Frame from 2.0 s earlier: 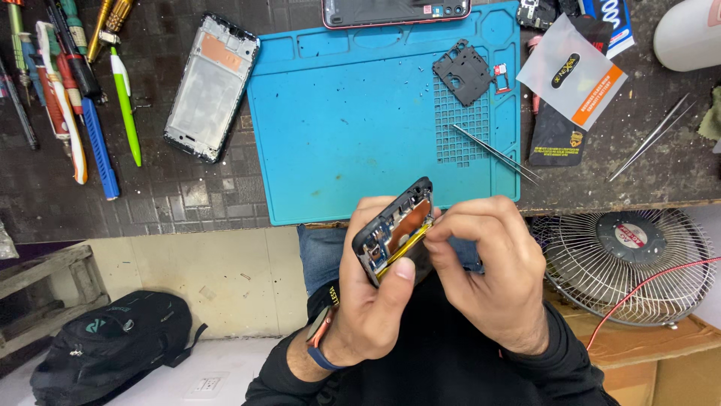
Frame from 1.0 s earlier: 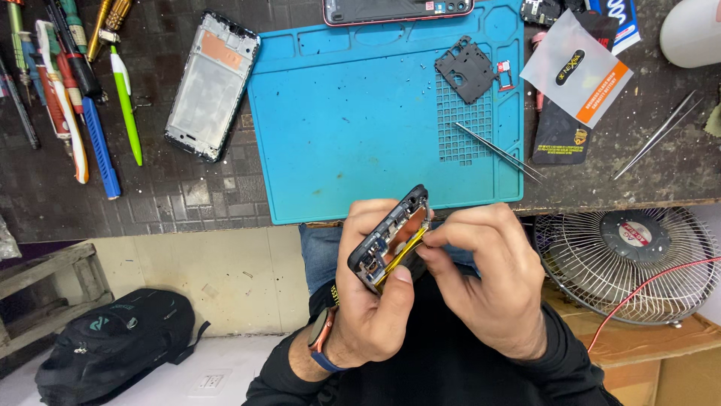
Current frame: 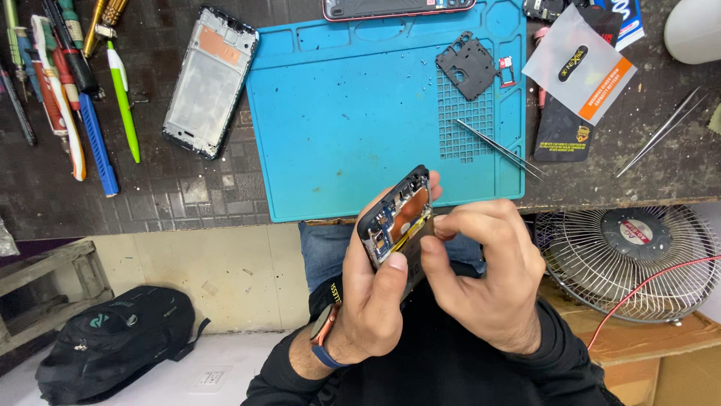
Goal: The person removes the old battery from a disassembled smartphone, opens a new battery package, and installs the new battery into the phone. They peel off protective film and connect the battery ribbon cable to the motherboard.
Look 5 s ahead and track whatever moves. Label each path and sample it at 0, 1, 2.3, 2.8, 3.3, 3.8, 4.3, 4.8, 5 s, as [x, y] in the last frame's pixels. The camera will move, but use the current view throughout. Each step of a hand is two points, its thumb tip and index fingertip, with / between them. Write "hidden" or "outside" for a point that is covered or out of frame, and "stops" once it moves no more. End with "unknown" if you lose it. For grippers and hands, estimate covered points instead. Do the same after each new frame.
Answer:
open smartphone with yellow-edged battery: [400, 232] [397, 230] [393, 236] [372, 233] [370, 233] [402, 242] [409, 250] [424, 277] [437, 305]
small piece of protective film: hidden hidden [425, 231] [496, 172] [479, 169] stops
left hand: [394, 251]/[405, 187] [396, 254]/[406, 186] [390, 237]/[412, 191] [365, 227]/[387, 177] [359, 225]/[386, 174] [396, 238]/[418, 202] [412, 260]/[427, 218] [427, 292]/[432, 238] [438, 313]/[444, 261]
right hand: [426, 232]/[450, 216] [415, 241]/[436, 215] [436, 224]/[450, 221] [503, 177]/[514, 184] [492, 183]/[495, 166] [446, 233]/[468, 202] [441, 237]/[449, 209] [456, 269]/[460, 230] [468, 289]/[466, 248]

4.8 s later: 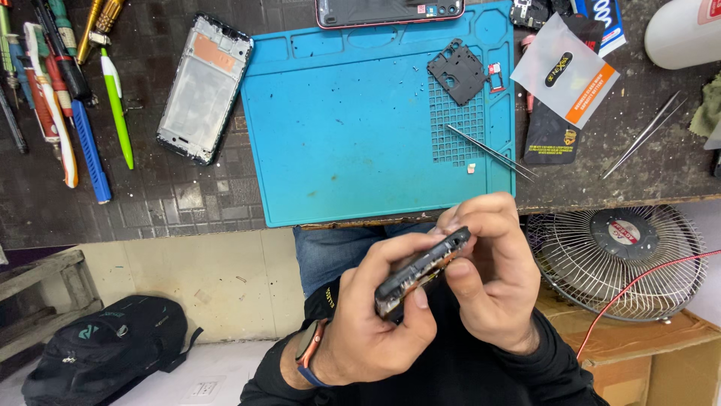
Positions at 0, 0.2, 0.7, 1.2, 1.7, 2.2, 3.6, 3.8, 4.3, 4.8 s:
open smartphone with yellow-edged battery: [421, 274] [435, 301] [441, 334] [445, 341] [444, 330] [445, 337] [430, 282] [437, 277] [418, 256] [385, 248]
left hand: [424, 289]/[428, 237] [436, 309]/[441, 258] [445, 331]/[453, 290] [459, 344]/[460, 295] [462, 315]/[459, 284] [464, 326]/[461, 291] [439, 295]/[424, 237] [435, 277]/[414, 226] [360, 355]/[387, 199] [416, 268]/[372, 204]
right hand: [452, 266]/[455, 228] [464, 285]/[461, 246] [466, 321]/[471, 281] [467, 318]/[477, 287] [470, 310]/[475, 278] [470, 323]/[478, 285] [477, 287]/[476, 236] [467, 248]/[464, 210] [512, 243]/[514, 199] [442, 273]/[478, 245]

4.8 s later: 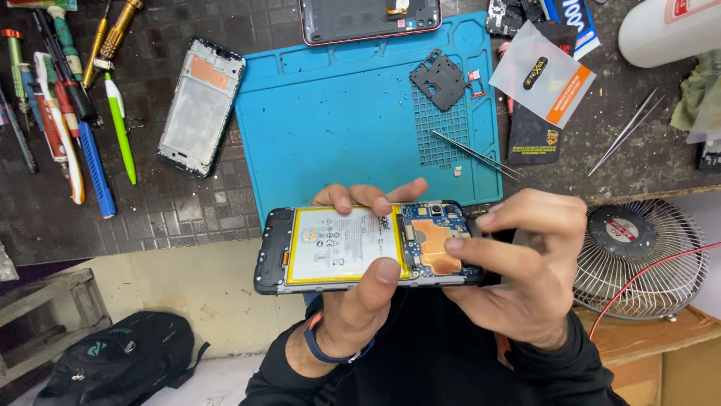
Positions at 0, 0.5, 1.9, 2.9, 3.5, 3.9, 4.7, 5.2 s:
open smartphone with yellow-edged battery: [367, 246] [368, 255] [370, 260] [376, 267] [374, 266] [373, 266] [381, 269] [376, 275]
left hand: [395, 263]/[356, 205] [403, 270]/[361, 211] [405, 277]/[364, 216] [409, 282]/[369, 225] [406, 281]/[368, 226] [406, 280]/[367, 225] [411, 281]/[376, 225] [407, 289]/[372, 229]
right hand: [427, 270]/[456, 241] [419, 282]/[427, 259] [416, 291]/[422, 264] [420, 302]/[429, 275] [415, 299]/[426, 276] [417, 296]/[425, 274] [417, 294]/[427, 284] [414, 311]/[425, 284]

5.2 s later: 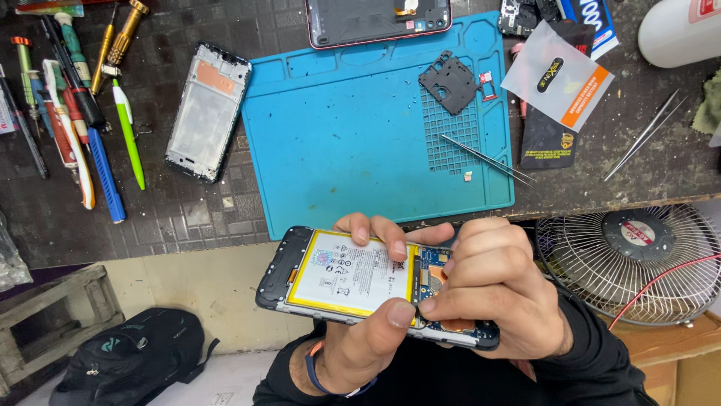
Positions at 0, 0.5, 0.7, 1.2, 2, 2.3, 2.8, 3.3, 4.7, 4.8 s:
left hand: [408, 306]/[374, 239] [406, 302]/[372, 238] [405, 300]/[372, 236] [405, 298]/[370, 234] [414, 301]/[375, 239] [418, 309]/[376, 241] [416, 317]/[376, 242] [422, 309]/[377, 240] [419, 316]/[376, 246] [417, 321]/[370, 248]
right hand: [417, 324]/[428, 298] [415, 321]/[424, 299] [417, 320]/[428, 296] [417, 322]/[428, 292] [415, 310]/[427, 302] [420, 320]/[432, 301] [423, 325]/[432, 304] [413, 320]/[428, 306] [416, 310]/[430, 312] [417, 305]/[440, 298]

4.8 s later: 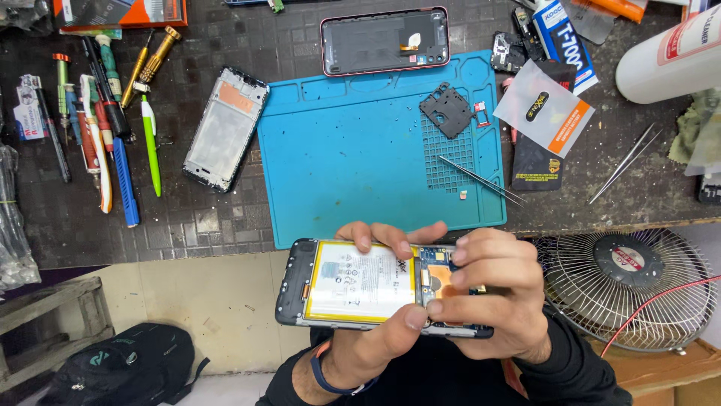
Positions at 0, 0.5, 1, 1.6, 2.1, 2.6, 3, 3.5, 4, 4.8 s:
open smartphone with yellow-edged battery: [384, 288] [402, 272] [441, 270] [430, 297] [439, 320] [434, 306] [422, 300] [417, 297] [418, 303] [417, 304]
left hand: [420, 311]/[377, 249] [467, 340]/[403, 243] [433, 288]/[425, 242] [434, 300]/[421, 277] [444, 325]/[429, 299] [446, 298]/[433, 279] [444, 296]/[426, 275] stops
right hand: [419, 304]/[440, 292] [477, 252]/[442, 226] [477, 246]/[453, 238] [458, 298]/[439, 274] [464, 324]/[443, 290] [460, 304]/[440, 281] [455, 295]/[435, 275] stops

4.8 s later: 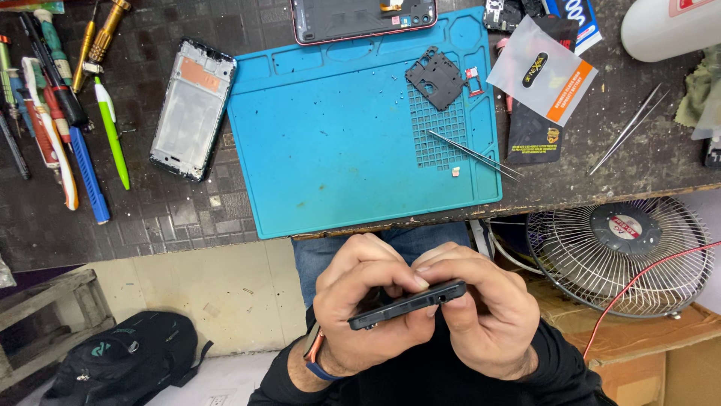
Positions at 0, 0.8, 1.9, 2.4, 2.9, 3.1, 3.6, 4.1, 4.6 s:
open smartphone with yellow-edged battery: [406, 306] [408, 302] [398, 278] [391, 273] [388, 269] [392, 276] [401, 310] [379, 203] [388, 201]
left hand: [437, 296]/[416, 274] [440, 298]/[418, 273] [408, 258]/[406, 229] [407, 256]/[410, 233] [410, 271]/[396, 225] [418, 286]/[399, 249] [430, 300]/[419, 276] [390, 216]/[395, 192] [398, 215]/[401, 189]
right hand: [445, 295]/[428, 268] [446, 291]/[431, 273] [436, 276]/[422, 237] [432, 270]/[425, 233] [434, 261]/[453, 230] [437, 271]/[451, 237] [434, 282]/[440, 258] [401, 194]/[415, 183] [409, 187]/[424, 178]

